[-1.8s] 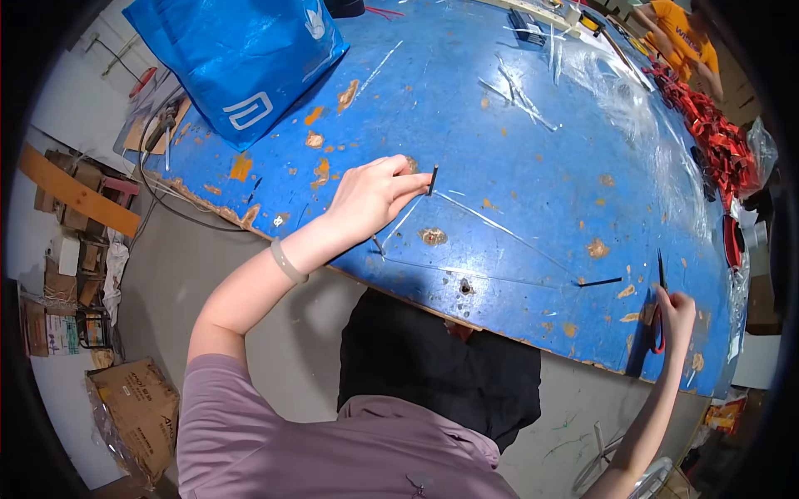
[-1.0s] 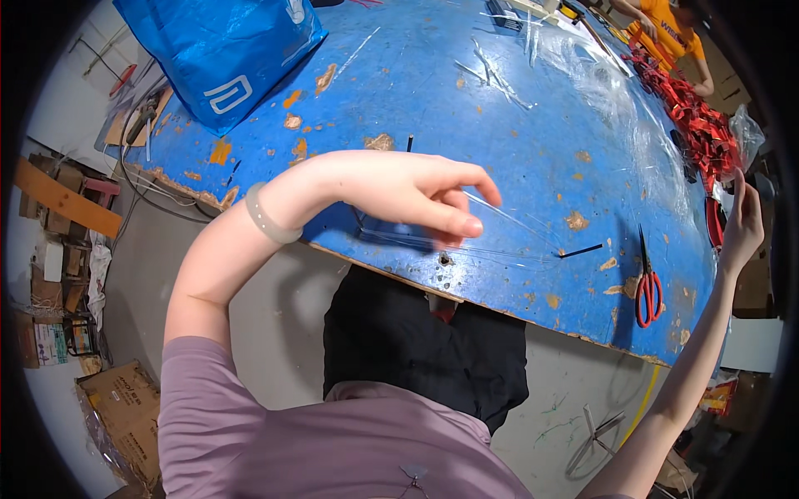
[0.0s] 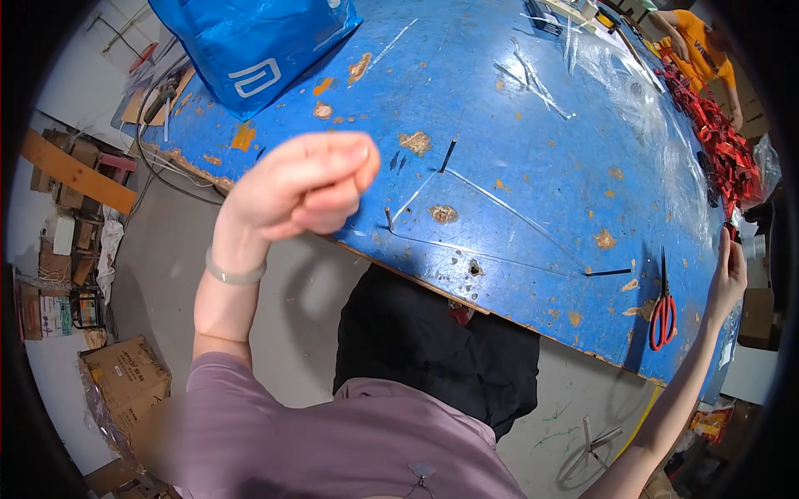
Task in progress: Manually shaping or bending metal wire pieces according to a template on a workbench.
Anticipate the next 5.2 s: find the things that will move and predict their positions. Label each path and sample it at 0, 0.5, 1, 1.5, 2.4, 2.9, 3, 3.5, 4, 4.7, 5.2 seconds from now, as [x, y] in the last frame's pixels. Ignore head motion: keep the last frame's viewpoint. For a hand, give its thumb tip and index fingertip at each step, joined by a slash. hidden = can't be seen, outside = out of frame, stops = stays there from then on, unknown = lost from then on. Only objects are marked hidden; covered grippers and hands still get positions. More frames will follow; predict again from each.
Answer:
thin shiny wire strip: [502, 205] [503, 204] [512, 203] [503, 189] [541, 237] [520, 218] [518, 221] [512, 194] [524, 210] [500, 214] [511, 194]
left hand: [361, 140]/[359, 177] [396, 124]/[398, 136] [383, 120]/[387, 103] [591, 321]/[598, 250] [328, 284]/[328, 298] [418, 107]/[420, 108] [428, 130]/[433, 122] [555, 412]/[556, 395] [500, 439]/[466, 440] [340, 103]/[355, 148] [444, 158]/[447, 147]
right hand: [725, 236]/[721, 239] [691, 144]/[695, 155] [661, 335]/[665, 354] [573, 469]/[564, 484] [610, 458]/[608, 460] [664, 248]/[668, 266] [660, 271]/[665, 290] [561, 458]/[555, 467] outside [673, 298]/[667, 302] [673, 288]/[673, 304]

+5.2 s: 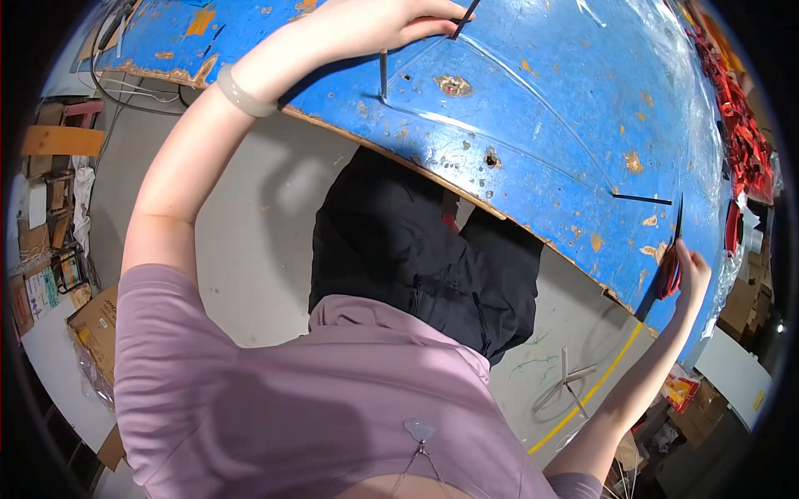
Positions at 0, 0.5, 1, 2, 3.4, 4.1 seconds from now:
thin shiny wire strip: [529, 90] [523, 93] [558, 120] [546, 120] [522, 93] [574, 116]
left hand: [462, 20]/[463, 12] [586, 366]/[585, 355] [493, 395]/[473, 398] [441, 15]/[430, 12] [582, 371]/[613, 338] [243, 115]/[263, 154]
right hand: [682, 241]/[679, 257] [556, 424]/[546, 434] [535, 443]/[538, 438] [660, 219]/[659, 240] [527, 436]/[519, 441] [613, 385]/[610, 381]

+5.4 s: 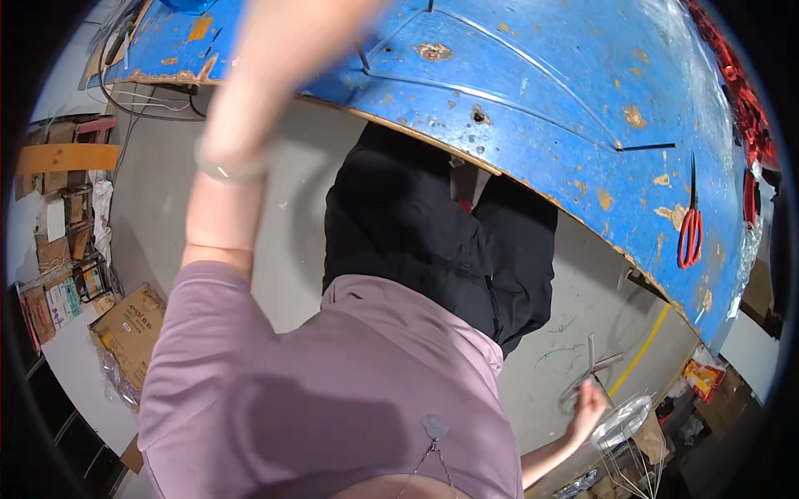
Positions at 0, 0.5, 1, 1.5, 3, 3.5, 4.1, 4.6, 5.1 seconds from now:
thin shiny wire strip: [527, 57] [533, 55] [545, 71] [561, 49] [527, 61] [566, 86] [539, 69] [521, 55] [534, 60]
left hand: outside [521, 417]/[513, 406] [436, 270]/[433, 282] [264, 21]/[284, 39] [523, 445]/[518, 429] [275, 50]/[287, 88] outside [620, 199]/[626, 132] [511, 475]/[513, 454]
right hand: [589, 380]/[580, 393] [545, 414]/[543, 416] [606, 366]/[606, 362] [675, 191]/[673, 188] [536, 436]/[536, 439] [653, 353]/[650, 358] [682, 182]/[684, 205] [634, 338]/[626, 351] [524, 467]/[527, 460]

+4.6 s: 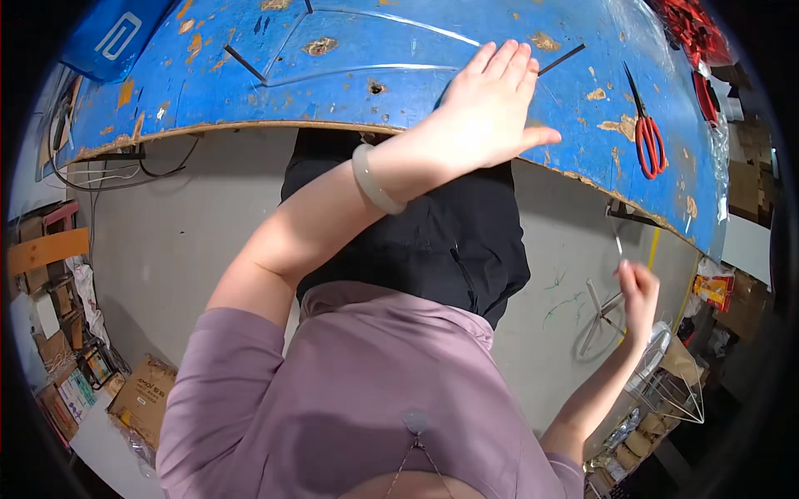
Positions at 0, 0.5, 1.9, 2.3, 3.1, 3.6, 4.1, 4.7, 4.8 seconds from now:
thin shiny wire strip: [424, 26] [434, 25] [423, 48] [430, 34] [437, 21] [420, 47] [431, 24] stops
left hand: [553, 124]/[537, 56] [538, 439]/[535, 418] [537, 178]/[561, 160] [548, 415]/[526, 416] outside outside [558, 416]/[562, 399] [324, 242]/[315, 265] [246, 191]/[255, 217]
right hand: [624, 264]/[620, 280] [552, 427]/[553, 420] [590, 333]/[583, 347] [569, 409]/[565, 412] [631, 79]/[627, 90] [629, 185]/[634, 210] [564, 401]/[558, 407] [601, 321]/[601, 315] [604, 317]/[605, 309]

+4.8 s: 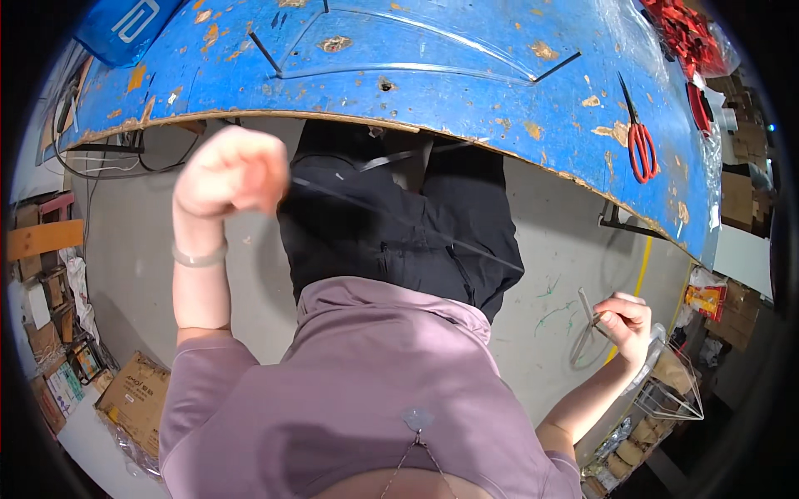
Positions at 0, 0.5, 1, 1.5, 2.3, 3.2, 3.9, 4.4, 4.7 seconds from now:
thin shiny wire strip: [437, 30] [424, 28] [448, 39] [436, 38] [451, 29] [433, 35] [443, 35] [429, 42] [439, 66]
left hand: [263, 169]/[267, 198] outside outside [544, 420]/[539, 399] outside [589, 354]/[595, 323] [185, 68]/[197, 89] outside outside
right hand: [598, 314]/[599, 307] [630, 55]/[623, 61] [630, 213]/[628, 233] [562, 408]/[552, 418] [650, 106]/[652, 125] [549, 389]/[540, 401] [636, 283]/[634, 284] [645, 104]/[644, 121] [647, 227]/[645, 246]

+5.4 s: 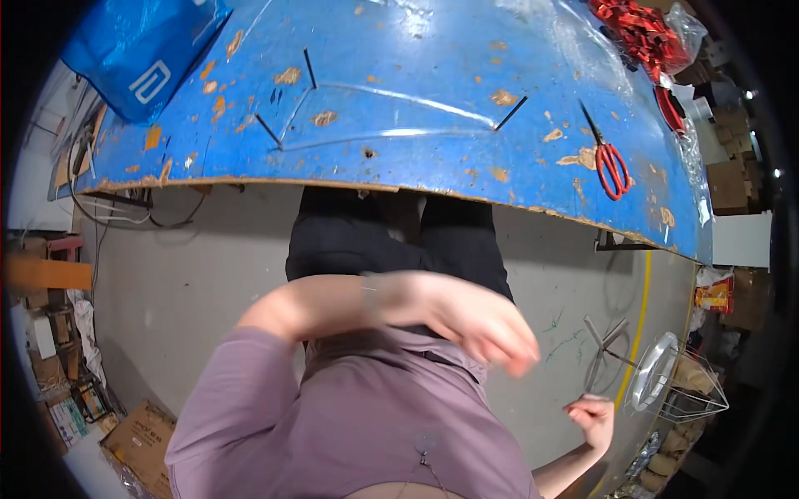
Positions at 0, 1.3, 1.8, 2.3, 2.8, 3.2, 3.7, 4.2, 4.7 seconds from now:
thin shiny wire strip: [409, 99] [407, 112] [413, 100] [394, 89] [410, 120] [413, 104] [412, 100] [413, 92] [398, 93]
left hand: [527, 358]/[502, 372] [324, 55]/[341, 44] [520, 359]/[503, 373] [228, 70]/[231, 95] [291, 78]/[300, 59] [557, 313]/[566, 291] [459, 345]/[455, 361] [276, 187]/[287, 216] [243, 58]/[257, 66]
right hand: [569, 412]/[570, 410] [585, 349]/[581, 366] [569, 412]/[570, 411] [613, 179]/[611, 193] [613, 176]/[623, 197] [560, 396]/[557, 408] [581, 371]/[583, 364] [588, 299]/[590, 291] [511, 33]/[513, 45]

